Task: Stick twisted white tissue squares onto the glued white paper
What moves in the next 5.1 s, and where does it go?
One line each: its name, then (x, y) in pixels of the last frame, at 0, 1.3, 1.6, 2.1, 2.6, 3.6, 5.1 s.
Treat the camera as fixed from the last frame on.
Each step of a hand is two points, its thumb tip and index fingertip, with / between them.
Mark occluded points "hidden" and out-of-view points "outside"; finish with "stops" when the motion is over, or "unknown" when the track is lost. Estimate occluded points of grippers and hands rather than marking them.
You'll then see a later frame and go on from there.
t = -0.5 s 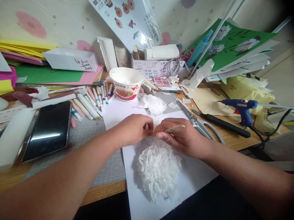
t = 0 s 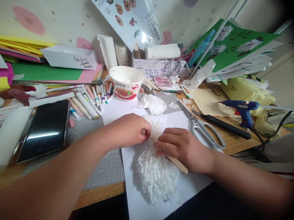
tan tweezers with green pattern: (175, 161) (166, 123) (180, 109) (195, 100) (171, 118) (178, 120) (157, 128)
white tissue square: (155, 130) (149, 124) (149, 124) (155, 128) (154, 125) (151, 124) (148, 124)
left hand: (143, 137)/(147, 142) (144, 107)/(146, 107) (154, 121)/(158, 112) (153, 127)/(149, 132) (153, 128)/(149, 134) (140, 135)/(147, 141) (140, 144)/(150, 143)
right hand: (157, 152)/(157, 151) (167, 128)/(167, 126) (164, 124)/(165, 125) (187, 93)/(173, 111) (154, 125)/(156, 128) (163, 126)/(161, 128) (161, 127)/(157, 131)

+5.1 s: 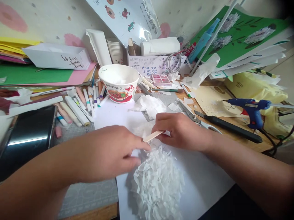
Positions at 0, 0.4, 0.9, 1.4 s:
tan tweezers with green pattern: (155, 135) (158, 128) (163, 117) (160, 125)
white tissue square: (145, 131) (152, 135) (152, 140) (147, 141)
left hand: (135, 157)/(147, 154) (142, 141)/(146, 140) (139, 141)/(144, 145) (137, 138)/(136, 146)
right hand: (160, 134)/(155, 139) (164, 123)/(157, 128) (151, 121)/(154, 131) (145, 137)/(153, 143)

